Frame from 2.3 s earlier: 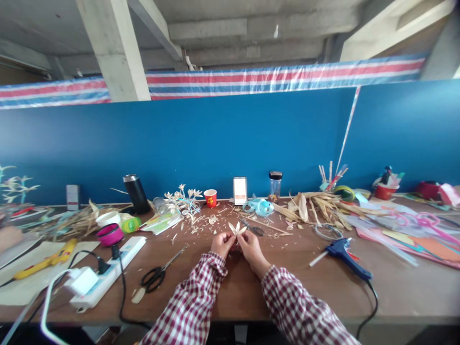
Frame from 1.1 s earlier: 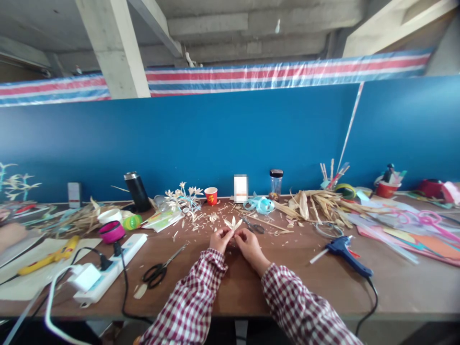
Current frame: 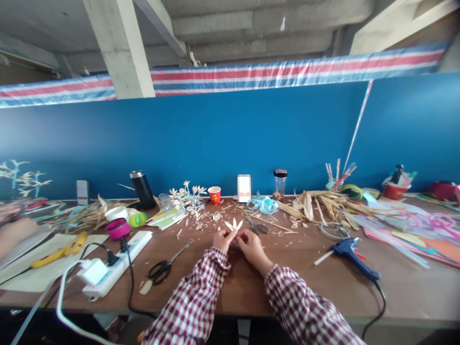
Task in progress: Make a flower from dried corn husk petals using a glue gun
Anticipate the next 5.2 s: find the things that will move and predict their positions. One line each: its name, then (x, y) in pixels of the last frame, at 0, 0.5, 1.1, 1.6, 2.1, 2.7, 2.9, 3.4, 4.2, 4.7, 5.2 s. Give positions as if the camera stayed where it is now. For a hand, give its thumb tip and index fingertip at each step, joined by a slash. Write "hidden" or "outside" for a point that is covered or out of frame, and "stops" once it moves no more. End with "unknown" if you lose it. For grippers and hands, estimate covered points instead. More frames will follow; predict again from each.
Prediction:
corn husk flower: (234, 227) (237, 225) (229, 223) (218, 213) (212, 214) (204, 216) (203, 217) (204, 216) (210, 217) (212, 218) (215, 218)
left hand: (236, 230)/(233, 236) (239, 230)/(237, 233) (233, 227)/(232, 230) (221, 219)/(221, 219) unknown
right hand: (237, 237)/(238, 241) (239, 234)/(239, 238) (242, 231)/(242, 234) (249, 222)/(249, 224) (229, 209)/(228, 210) (232, 208)/(231, 210) (225, 210)/(226, 213) (233, 208)/(232, 211) (238, 188)/(238, 192) (191, 207)/(192, 206) unknown

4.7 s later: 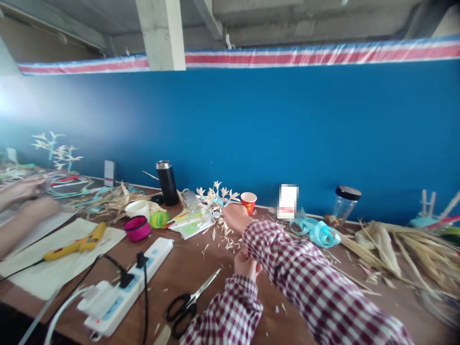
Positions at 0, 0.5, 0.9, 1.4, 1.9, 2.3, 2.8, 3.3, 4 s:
corn husk flower: (252, 240) (255, 242) (258, 243) (266, 249) (272, 239) (278, 244) (282, 249) (288, 267) (295, 276)
single corn husk petal: (288, 262) (288, 262) (288, 262) (290, 262) (290, 262) (292, 261) (293, 263) (301, 274) (304, 274)
left hand: (262, 251)/(258, 254) (262, 253)/(258, 254) (264, 248)/(261, 254) (271, 256)/(265, 258) (277, 247)/(275, 249) (286, 253)/(279, 256) (288, 256)/(283, 260) (299, 280)/(289, 279) (306, 285)/(293, 293)

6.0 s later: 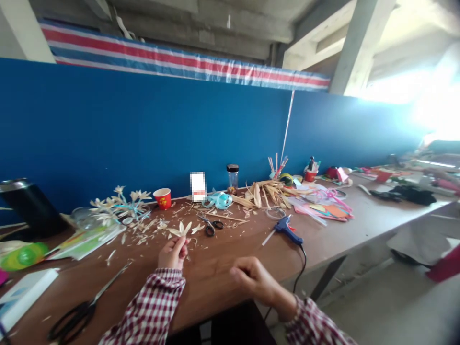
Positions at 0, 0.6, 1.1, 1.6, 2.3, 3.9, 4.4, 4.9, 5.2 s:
blue glue gun: (287, 229) (284, 228) (310, 214) (310, 205) (279, 211) (266, 234) (277, 219) (271, 228) (272, 228)

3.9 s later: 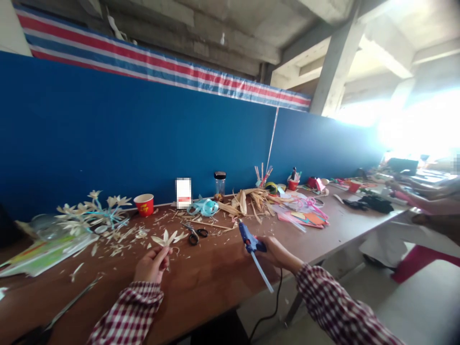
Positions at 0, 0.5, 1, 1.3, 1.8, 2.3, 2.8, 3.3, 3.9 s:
blue glue gun: (250, 241) (262, 226) (256, 235) stops
right hand: (255, 252)/(255, 248) (268, 238)/(267, 237) (264, 245)/(265, 242) (265, 244)/(267, 241) (265, 240)/(269, 238) (275, 231)/(273, 233) (276, 232)/(276, 232) (274, 231)/(273, 232) (272, 232)/(270, 229)

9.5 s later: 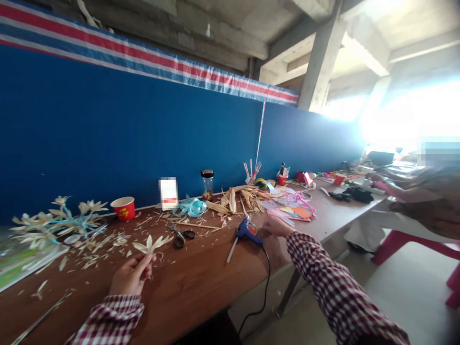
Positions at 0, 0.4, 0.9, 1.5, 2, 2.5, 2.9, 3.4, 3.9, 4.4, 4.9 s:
corn husk flower: (149, 247) (148, 246) (148, 247) (149, 246) (159, 244) (141, 248) (125, 252) (130, 251) (133, 252) (89, 255) (125, 251)
right hand: (260, 222)/(259, 218) (260, 234)/(259, 230) (307, 272)/(304, 280) (309, 270)/(305, 275) (264, 264)/(262, 268) (165, 262)/(162, 264) (172, 238)/(170, 237) (159, 258)/(153, 258) (137, 269)/(137, 271) (191, 227)/(185, 236) (149, 255)/(147, 239)

